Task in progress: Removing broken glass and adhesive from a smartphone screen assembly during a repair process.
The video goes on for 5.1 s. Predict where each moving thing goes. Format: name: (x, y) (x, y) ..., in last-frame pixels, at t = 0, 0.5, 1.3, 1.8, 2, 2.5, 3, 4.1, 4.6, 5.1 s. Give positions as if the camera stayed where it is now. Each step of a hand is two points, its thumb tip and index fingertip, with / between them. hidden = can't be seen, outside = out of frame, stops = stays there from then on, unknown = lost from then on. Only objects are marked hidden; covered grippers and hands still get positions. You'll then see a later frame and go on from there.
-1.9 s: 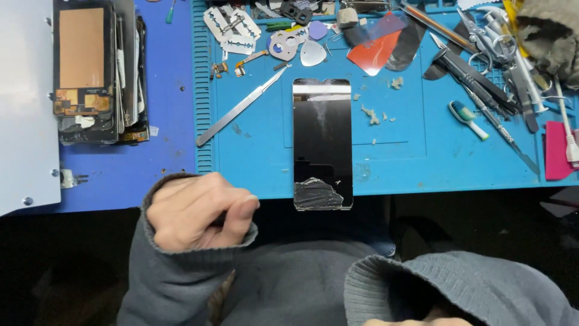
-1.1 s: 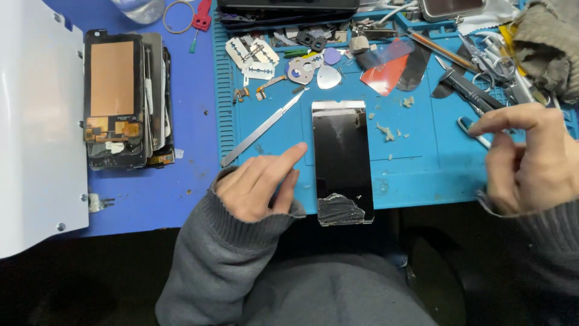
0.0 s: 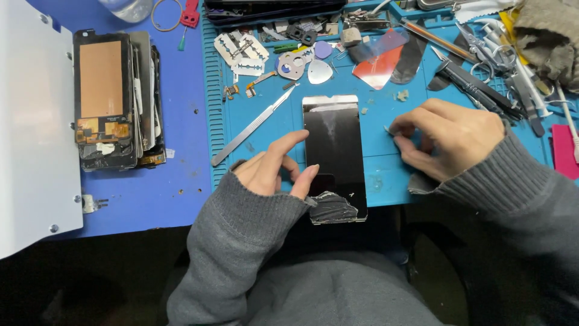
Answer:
black cracked phone screen: (334, 159) (334, 159) (334, 159) (334, 159) (334, 159) (334, 159) (334, 159) (346, 127) (361, 104) (345, 87)
stringy scrap of pale adhesive: (389, 129) (386, 125) (394, 100) (419, 110) (424, 109) stops
clump of pale adhesive: (402, 95) (402, 95) (402, 95) (402, 95) (402, 95) (393, 94) (426, 93) stops
left hand: (313, 170)/(304, 132) (312, 173)/(305, 134) (310, 170)/(303, 134) (312, 172)/(305, 137) (309, 170)/(306, 145) (313, 170)/(310, 152) (311, 172)/(309, 153) (327, 167)/(298, 109) (340, 157)/(339, 138) (338, 147)/(336, 136)
right hand: (398, 132)/(397, 128) (388, 130)/(390, 118) (408, 91)/(398, 92) (429, 91)/(423, 97) (439, 110)/(423, 99) (404, 93)/(395, 83) (441, 91)/(432, 62) (386, 158)/(384, 146) (384, 145)/(382, 142) (378, 135)/(361, 122)

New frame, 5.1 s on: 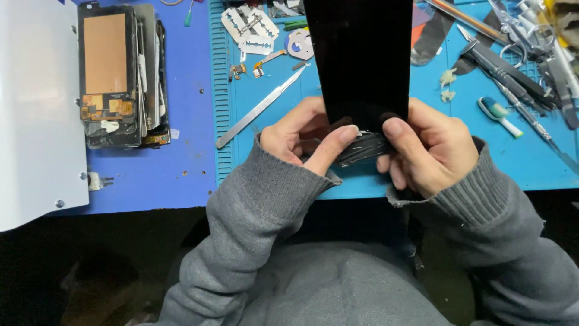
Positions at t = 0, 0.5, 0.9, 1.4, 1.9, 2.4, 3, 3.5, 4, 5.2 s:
black cracked phone screen: (362, 68) (351, 75) (329, 79) (322, 76) (327, 92) (326, 99) (320, 70) (317, 85) (299, 95) (301, 116)
left hand: (352, 133)/(350, 121) (301, 51)/(412, 25) (265, 80)/(385, 44) (254, 73)/(368, 35) (257, 88)/(375, 43) (247, 79)/(378, 44) (251, 59)/(370, 59) (248, 59)/(372, 56) (262, 77)/(331, 61) (370, 91)/(335, 63)
right hand: (395, 122)/(377, 108) (409, 109)/(373, 100) (379, 119)/(373, 150) (386, 124)/(396, 148) (378, 133)/(390, 150) (369, 148)/(367, 149) (377, 140)/(350, 120) (373, 143)/(365, 152) (379, 128)/(363, 104) (379, 118)/(381, 139)

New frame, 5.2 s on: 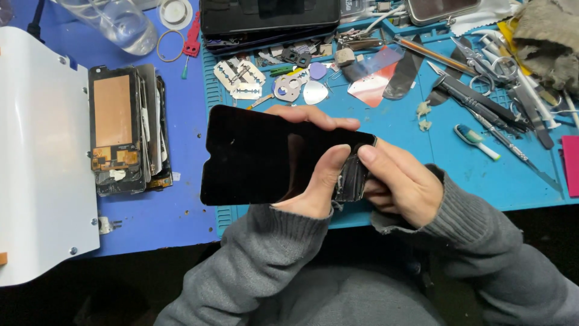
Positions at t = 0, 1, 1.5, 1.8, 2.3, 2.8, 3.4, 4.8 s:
black cracked phone screen: (288, 160) (286, 161) (288, 161) (279, 157) (286, 147) (298, 145) (292, 147) (340, 170)
left hand: (345, 145)/(311, 120) (342, 153)/(308, 121) (343, 154)/(309, 120) (319, 140)/(296, 117) (308, 131)/(292, 104) (318, 123)/(311, 105) (322, 132)/(310, 107) (400, 189)/(350, 124)
right hand: (364, 152)/(369, 171) (376, 147)/(380, 176) (391, 129)/(374, 171) (376, 155)/(366, 167) (405, 135)/(383, 147) (389, 145)/(384, 161) (403, 138)/(381, 165) (417, 116)/(400, 149)

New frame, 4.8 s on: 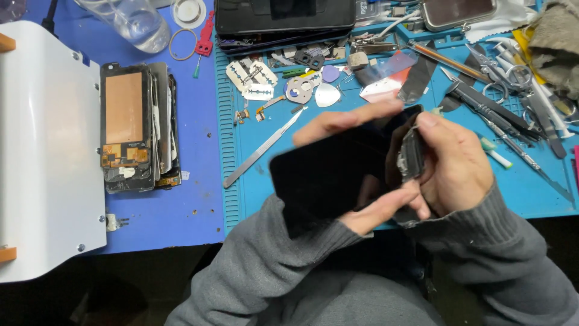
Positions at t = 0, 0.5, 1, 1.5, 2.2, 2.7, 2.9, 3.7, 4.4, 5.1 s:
black cracked phone screen: (348, 170) (352, 169) (352, 172) (353, 173) (348, 172) (340, 161) (336, 157) (331, 159) (332, 161) (339, 160)
left hand: (411, 189)/(361, 124) (420, 192)/(385, 134) (418, 191)/(387, 135) (421, 192)/(388, 138) (420, 194)/(378, 132) (407, 191)/(347, 116) (402, 183)/(337, 113) (395, 184)/(329, 116) (394, 183)/(340, 119) (406, 183)/(349, 120)
right hand: (425, 118)/(407, 151) (423, 122)/(410, 146) (430, 118)/(411, 142) (433, 114)/(423, 146) (426, 120)/(411, 146) (517, 102)/(436, 122) (478, 122)/(473, 150) (462, 136)/(458, 146) (461, 128)/(454, 128) outside/(508, 125)

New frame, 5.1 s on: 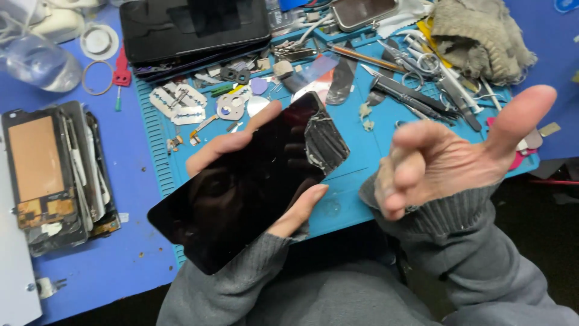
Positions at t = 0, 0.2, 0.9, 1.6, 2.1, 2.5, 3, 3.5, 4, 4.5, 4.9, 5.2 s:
black cracked phone screen: (252, 181) (253, 182) (261, 193) (263, 209) stops
orange plastic pry card: (317, 88) (317, 88) (317, 88) (317, 88) (307, 62) (294, 88) (304, 70) (328, 81) (370, 297) (377, 278) (371, 310) outside
left hand: (317, 193)/(248, 142) (320, 194)/(245, 142) (283, 196)/(263, 140) (247, 242)/(176, 170) (232, 237)/(171, 188) (228, 243)/(177, 196) (223, 248)/(176, 204) (236, 240)/(227, 223) (375, 309)/(349, 313) (318, 301)/(320, 268) (363, 315)/(366, 306) (347, 309)/(346, 319)
right hand: (541, 101)/(394, 124) (547, 102)/(398, 161) (430, 176)/(439, 169) (296, 115)/(329, 93) (281, 106)/(310, 89) (287, 95)/(307, 62) (314, 71)/(329, 49) (322, 79)/(331, 63) (374, 297)/(385, 288) (385, 273)/(400, 276) (362, 318)/(376, 305) outside/(370, 317)

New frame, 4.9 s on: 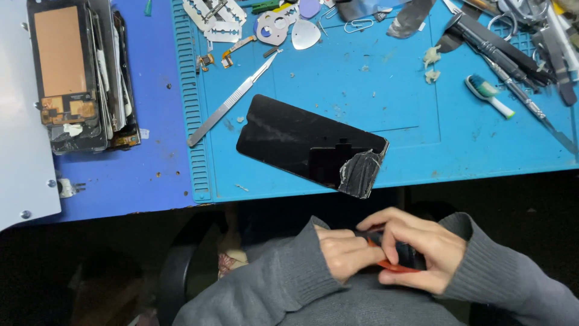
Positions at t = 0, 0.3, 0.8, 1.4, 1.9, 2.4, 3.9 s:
black cracked phone screen: (312, 146) (312, 146) (312, 146) (324, 149) (302, 163) (335, 93) (312, 131)
orange plastic pry card: (391, 263) (388, 281) (438, 248) (432, 172) (455, 167) (475, 160) (390, 228)
left hand: (379, 266)/(384, 258) (365, 256)/(361, 265) (311, 198)/(341, 174) (335, 207)/(346, 117) (318, 185)/(357, 156) (377, 130)/(421, 85) (344, 246)/(364, 240)
right hand: (379, 267)/(396, 260) (389, 325)/(386, 269) (435, 262)/(419, 268) (451, 187)/(440, 167) (467, 192)/(441, 167) (473, 171)/(467, 152) (400, 249)/(387, 225)

